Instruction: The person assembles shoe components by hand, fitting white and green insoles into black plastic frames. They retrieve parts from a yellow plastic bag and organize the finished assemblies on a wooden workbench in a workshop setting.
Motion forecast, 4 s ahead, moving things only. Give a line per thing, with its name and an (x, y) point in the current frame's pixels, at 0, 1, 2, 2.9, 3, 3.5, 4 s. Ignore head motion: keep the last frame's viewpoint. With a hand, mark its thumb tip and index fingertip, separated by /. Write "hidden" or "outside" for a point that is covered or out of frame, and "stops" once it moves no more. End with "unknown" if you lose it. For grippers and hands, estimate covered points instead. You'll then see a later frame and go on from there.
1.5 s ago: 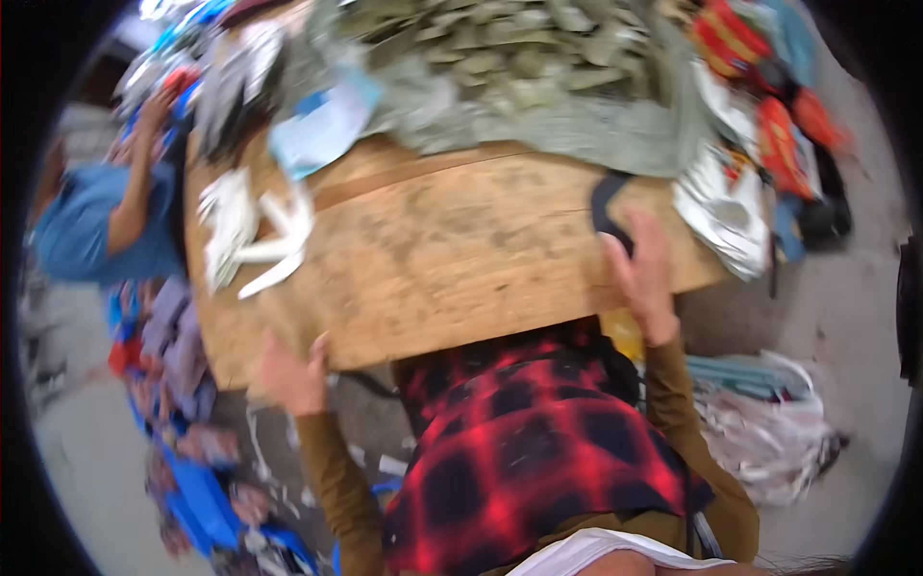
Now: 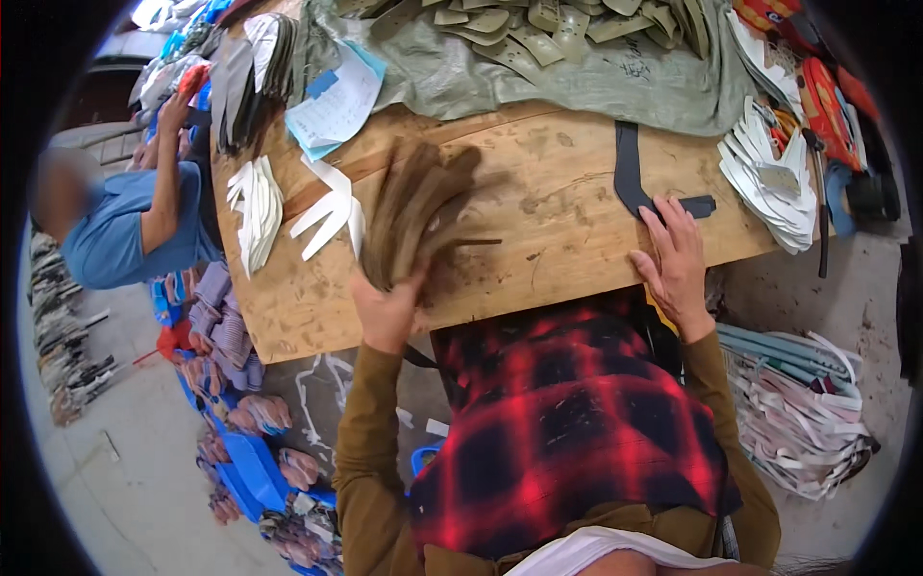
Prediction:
stack of tan V-shaped strips: (408, 216) (617, 174) (618, 161) stops
single tan V-shaped strip: hidden hidden (572, 212) (530, 237) (524, 236) (518, 234) (484, 183)
white forked cutout: (337, 204) (337, 204) (337, 204) (308, 265) (274, 270) (254, 208) hidden
left hand: (417, 262)/(396, 228) (653, 257)/(660, 180) (568, 224)/(584, 188) (290, 271)/(292, 256) (256, 279)/(256, 265) (275, 217)/(258, 204) (409, 237)/(449, 248)
right hand: (639, 252)/(647, 209) (673, 249)/(672, 220) (590, 226)/(583, 177) (587, 231)/(573, 219) (583, 231)/(569, 219) (576, 237)/(560, 227) (551, 207)/(530, 180)

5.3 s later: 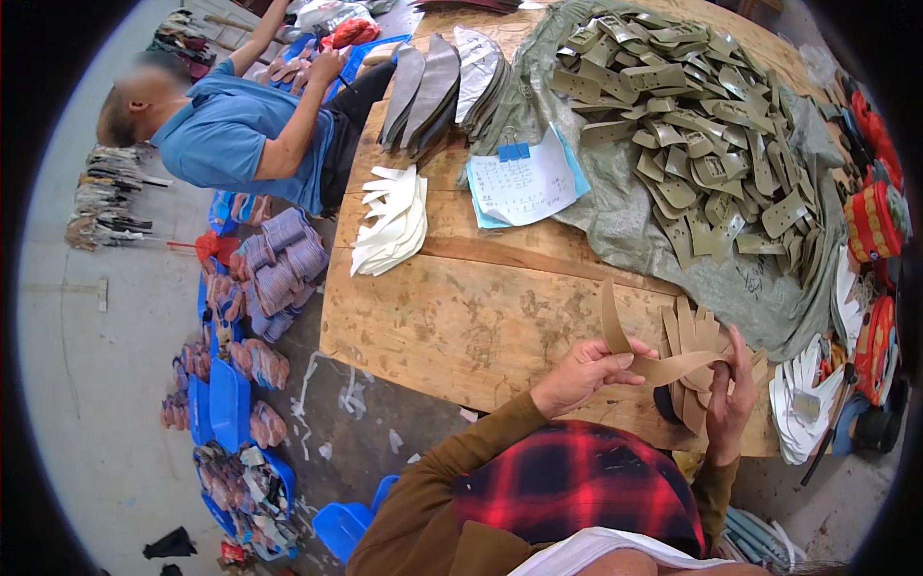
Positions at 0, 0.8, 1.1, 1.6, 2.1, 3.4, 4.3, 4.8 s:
single tan V-shaped strip: (649, 369) (687, 375) (709, 387) (721, 405) stops
stack of white V-shaped strips: (392, 220) (392, 220) (392, 220) (392, 220) (392, 220) (390, 217) (578, 335) (617, 320)
left hand: (626, 357)/(645, 347) (657, 374)/(678, 363) (669, 375)/(685, 371) (669, 390)/(680, 372) (601, 280)/(585, 234) (442, 213)/(403, 193) (586, 409)/(591, 363) (616, 384)/(622, 353)
right hand: (723, 362)/(734, 330) (708, 380)/(699, 379) (735, 392)/(726, 385) (733, 408)/(742, 391) (683, 397)/(708, 363) (707, 399)/(736, 372) (692, 391)/(713, 361) (666, 380)/(672, 356)

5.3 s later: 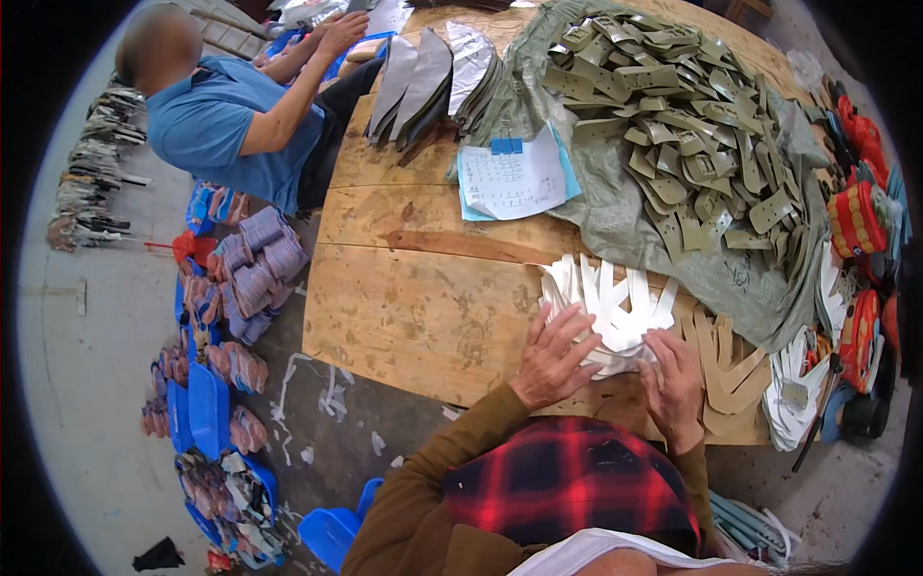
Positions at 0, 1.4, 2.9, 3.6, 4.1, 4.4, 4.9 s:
white V-shaped strip: hidden hidden (606, 314) (608, 340) (612, 343) stops
olive green insole board: hidden hidden (773, 208) (672, 347) (663, 350) stops
left hand: (595, 366)/(597, 338) (590, 354)/(583, 327) (575, 296)/(605, 288) (603, 326)/(637, 321) (607, 335)/(640, 329) unknown
right hand: (647, 364)/(651, 338) (620, 335)/(623, 323) (757, 202)/(776, 220) (661, 363)/(676, 323) (650, 367)/(666, 334) (648, 371)/(661, 338) (645, 374)/(663, 345)

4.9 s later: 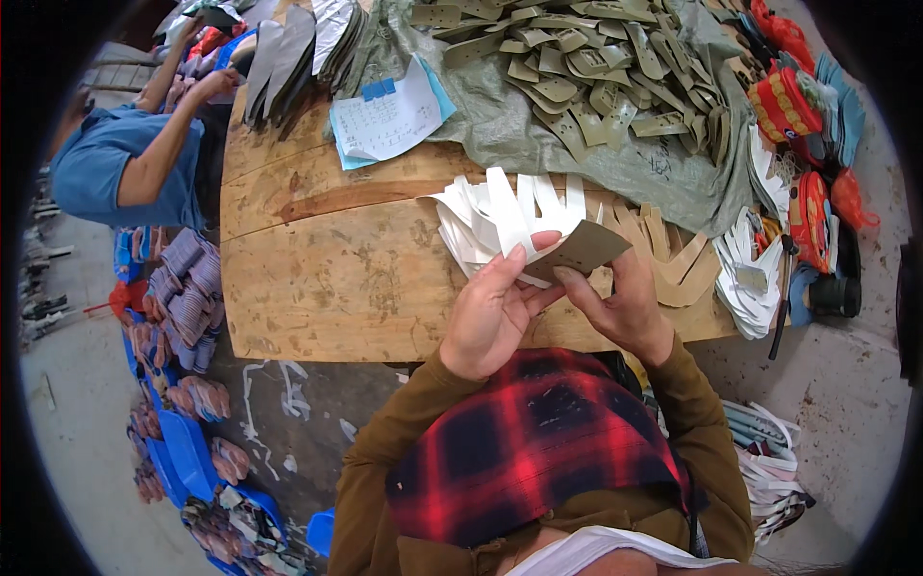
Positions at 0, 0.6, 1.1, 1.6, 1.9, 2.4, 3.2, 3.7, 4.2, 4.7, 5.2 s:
white V-shaped strip: (522, 252) (546, 269) (542, 273) (535, 271) (521, 269) (519, 301) (528, 282) (513, 251) (519, 278) (527, 264) (525, 270)
olive green insole board: (577, 252) (555, 299) (542, 293) (528, 282) (548, 275) (542, 288) (554, 270) (539, 256) (514, 296) (528, 272) (537, 269)
left hand: (513, 243)/(554, 235) (522, 275)/(522, 264) (496, 283)/(519, 272) (487, 264)/(518, 270) (472, 239)/(534, 240) (535, 252)/(541, 256) (510, 236)/(529, 261) (547, 279)/(542, 252) (514, 300)/(504, 281) (510, 281)/(507, 270) (508, 277)/(507, 266)
right hand: (563, 276)/(574, 237) (566, 312)/(567, 294) (556, 307)/(555, 288) (554, 300)/(555, 285) (551, 303)/(557, 271) (543, 314)/(537, 273) (556, 286)/(544, 247) (547, 284)/(552, 260) (542, 247)/(521, 243) (537, 255)/(525, 248) (576, 243)/(542, 247)

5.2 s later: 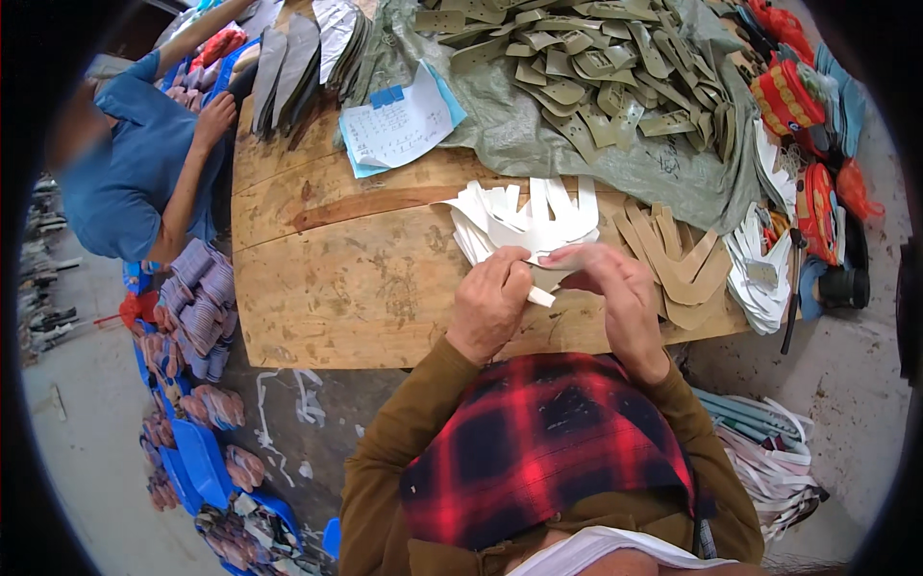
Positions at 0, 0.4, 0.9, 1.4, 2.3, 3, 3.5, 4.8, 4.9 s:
white V-shaped strip: (542, 274) (537, 277) (553, 306) (548, 278) (573, 335) (579, 308) (559, 271) (492, 278) (393, 249)
olive green insole board: (554, 272) (534, 279) (554, 309) (549, 279) (579, 334) (587, 306) (559, 274) (495, 281) (393, 252)
left hand: (524, 281)/(524, 270) (542, 285)/(550, 268) (553, 297)/(546, 293) (507, 230)/(527, 224) (543, 329)/(539, 345) (574, 300)/(588, 294) (571, 313)/(565, 263) (488, 275)/(511, 288) (407, 260)/(407, 259)
right hand: (593, 246)/(559, 250) (560, 271)/(543, 278) (569, 254)/(573, 278) (542, 267)/(554, 280) (596, 309)/(591, 307) (600, 249)/(579, 271) (574, 263)/(539, 213) (522, 312)/(520, 248) (541, 296)/(532, 253)

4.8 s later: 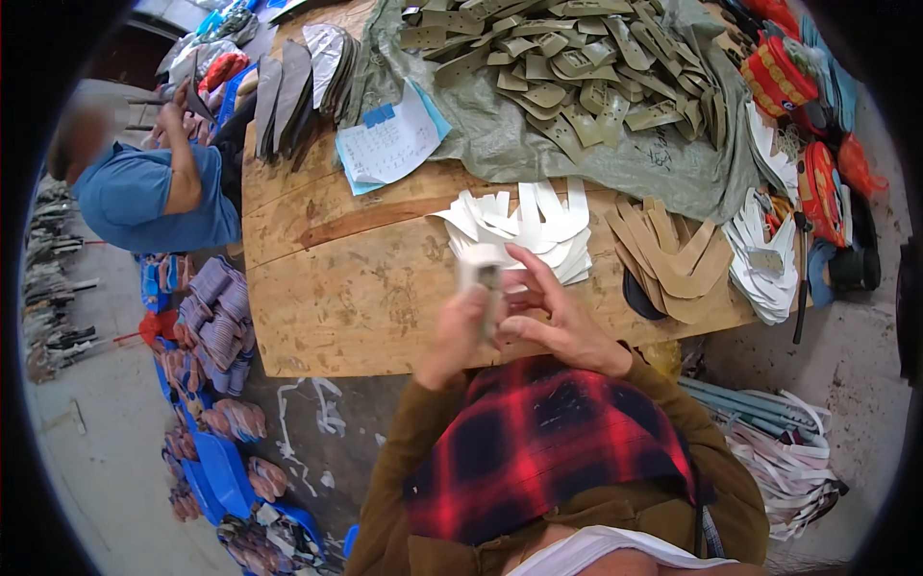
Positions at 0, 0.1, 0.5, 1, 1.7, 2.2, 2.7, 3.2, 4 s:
white V-shaped strip: (482, 282) (390, 261) (339, 284) stops
olive green insole board: (485, 285) (391, 264) (339, 285) stops
white V-shaped strip: hidden hidden (506, 232) (517, 222) (535, 234) (511, 235) (512, 236) (516, 246) (538, 257)
olive green insole board: hidden hidden hidden hidden (694, 118) (571, 223) (566, 231) (569, 252) (541, 293)
left hand: (477, 280)/(504, 292) (405, 270)/(406, 270) (443, 281)/(428, 267) (506, 234)/(522, 227) (484, 228)/(521, 210) (501, 231)/(540, 214) (503, 236)/(540, 220) (499, 226)/(534, 218) (498, 263)/(500, 256)
right hand: (511, 314)/(507, 251) (533, 298)/(523, 256) (531, 247)/(522, 227) (555, 238)/(553, 222) (697, 122)/(693, 122) (563, 247)/(562, 204) (560, 253)/(555, 213) (563, 273)/(559, 234) (555, 302)/(553, 285)

